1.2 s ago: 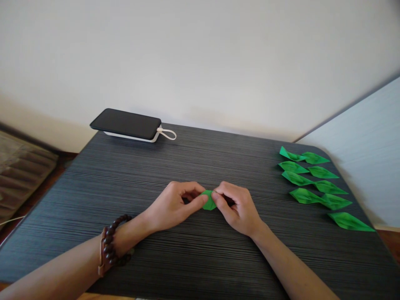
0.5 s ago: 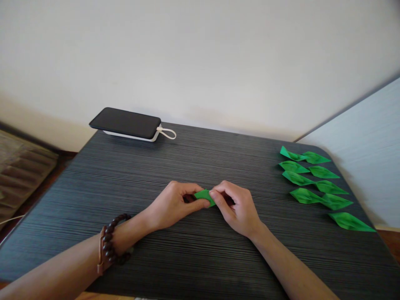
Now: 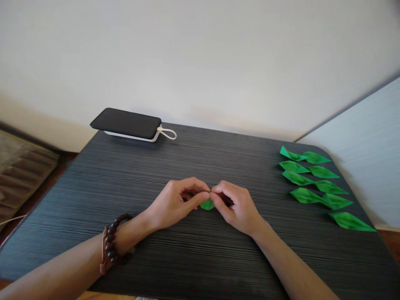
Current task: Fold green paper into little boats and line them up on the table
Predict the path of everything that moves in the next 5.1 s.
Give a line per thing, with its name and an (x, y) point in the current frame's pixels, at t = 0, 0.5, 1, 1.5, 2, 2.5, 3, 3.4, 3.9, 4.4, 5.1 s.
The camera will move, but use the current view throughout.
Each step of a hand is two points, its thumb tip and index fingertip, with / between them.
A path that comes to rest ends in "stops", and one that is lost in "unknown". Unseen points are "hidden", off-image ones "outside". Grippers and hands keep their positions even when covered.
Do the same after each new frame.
green folded paper boat: (208, 203) (209, 195) (210, 184) (209, 181) (207, 183) (207, 183) (208, 188) (208, 188) (206, 189) (207, 188) (208, 195)
left hand: (209, 196)/(211, 195) (205, 186)/(205, 188) (198, 176)/(196, 179) (192, 171)/(193, 175) (206, 190)/(205, 176) (202, 185)/(201, 175) (205, 188)/(200, 186) (202, 188)/(202, 185) (199, 194)/(208, 192) (197, 201)/(205, 194) (204, 195)/(206, 195)
right hand: (212, 197)/(213, 201) (215, 191)/(214, 195) (225, 182)/(223, 181) (227, 179)/(225, 180) (222, 187)/(220, 185) (214, 196)/(220, 184) (214, 191)/(217, 189) (216, 187)/(214, 185) (214, 189)/(211, 188) (224, 200)/(212, 195) (212, 197)/(207, 198)

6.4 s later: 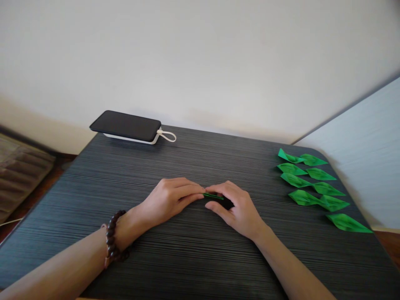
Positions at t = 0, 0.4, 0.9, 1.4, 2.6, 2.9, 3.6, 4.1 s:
green folded paper boat: (209, 196) (207, 197) (206, 196) (208, 193) (209, 187) (206, 185) (205, 192) (207, 194)
left hand: (200, 197)/(207, 193) (201, 198)/(206, 196) (200, 187)/(191, 204) (200, 193)/(205, 190) (197, 182)/(199, 183) (197, 192)/(195, 179) (198, 191)/(201, 190) (198, 199)/(207, 196)
right hand: (209, 205)/(207, 192) (212, 198)/(208, 202) (217, 193)/(213, 193) (214, 198)/(212, 195) (223, 184)/(214, 189) (222, 186)/(218, 180) (214, 196)/(213, 197) (214, 196)/(211, 197)

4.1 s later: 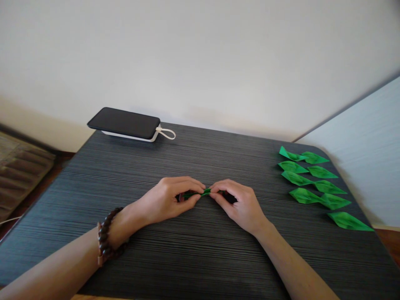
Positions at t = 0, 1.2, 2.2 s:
left hand: (198, 197)/(207, 194) (197, 194)/(197, 195) (193, 191)/(197, 192)

